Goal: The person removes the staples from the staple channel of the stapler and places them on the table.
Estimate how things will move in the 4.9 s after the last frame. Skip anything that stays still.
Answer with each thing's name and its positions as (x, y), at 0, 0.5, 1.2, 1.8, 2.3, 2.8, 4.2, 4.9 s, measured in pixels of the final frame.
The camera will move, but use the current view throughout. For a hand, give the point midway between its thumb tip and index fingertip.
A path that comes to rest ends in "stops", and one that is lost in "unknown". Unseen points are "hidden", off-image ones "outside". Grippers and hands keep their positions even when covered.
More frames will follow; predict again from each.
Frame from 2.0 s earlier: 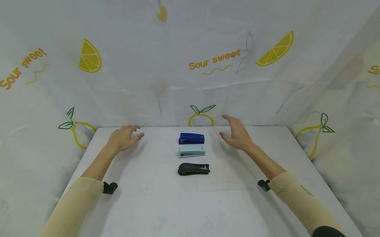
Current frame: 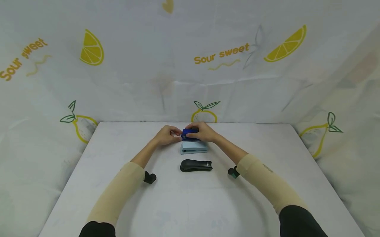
dark blue stapler: (192, 135) (193, 135) (195, 136) (196, 136) (202, 135) (204, 135) (202, 138) (201, 138)
right hand: (190, 133) (189, 133) (195, 126) (210, 123) (227, 124) (232, 129) (196, 133) (194, 135)

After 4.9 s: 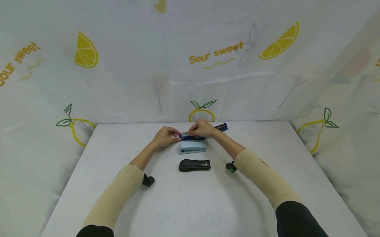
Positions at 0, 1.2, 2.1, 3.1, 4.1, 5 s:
short strip of staples: hidden hidden hidden (187, 129) (193, 124) (216, 134)
right hand: (192, 134) (194, 135) (191, 134) (194, 129) (200, 124) (224, 134)

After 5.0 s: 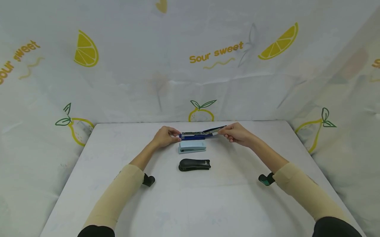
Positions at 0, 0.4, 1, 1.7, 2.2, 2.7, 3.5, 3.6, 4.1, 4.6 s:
short strip of staples: (216, 134) (223, 139) (235, 135) stops
left hand: (184, 137) (184, 137) (185, 138) (184, 137) (184, 138) (182, 142) (184, 150) stops
right hand: (224, 133) (231, 137) (244, 134) (244, 136) (243, 129) (230, 125) (199, 137) (196, 138) (185, 143) (184, 146)

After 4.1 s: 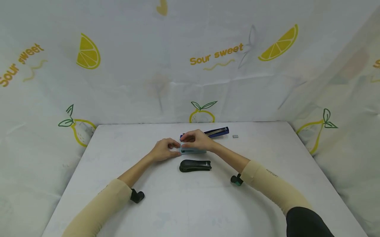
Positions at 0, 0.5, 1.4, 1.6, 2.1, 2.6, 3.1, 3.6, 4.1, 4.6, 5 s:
light blue stapler: (192, 149) (192, 148) (192, 148) (192, 148) (195, 147) (200, 147) (204, 147) stops
right hand: (186, 144) (185, 147) (185, 148) (187, 145) (197, 138) (215, 134) (231, 139) (233, 144) (232, 138) (215, 141) (201, 144)

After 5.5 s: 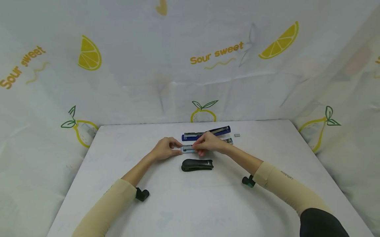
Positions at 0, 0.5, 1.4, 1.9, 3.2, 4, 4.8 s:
light blue stapler: (195, 149) (194, 150) (194, 150) (194, 151) (195, 151) (205, 149) (207, 148)
longer strip of staples: hidden hidden hidden (189, 146) (188, 144) (205, 130) (232, 130)
right hand: (197, 149) (197, 148) (197, 147) (195, 147) (196, 144) (213, 131) (242, 131)

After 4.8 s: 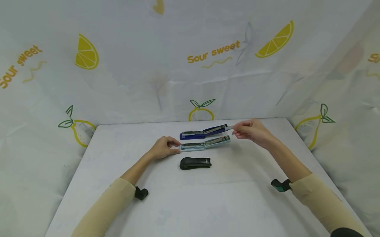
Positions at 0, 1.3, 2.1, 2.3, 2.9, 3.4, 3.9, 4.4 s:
longer strip of staples: (229, 128) (235, 143) stops
left hand: (184, 149) (184, 149) (184, 149) (183, 149) (182, 161) (184, 166) stops
right hand: (239, 129) (245, 143) (247, 142) (248, 138) (233, 140) (208, 152) (195, 158) (187, 164)

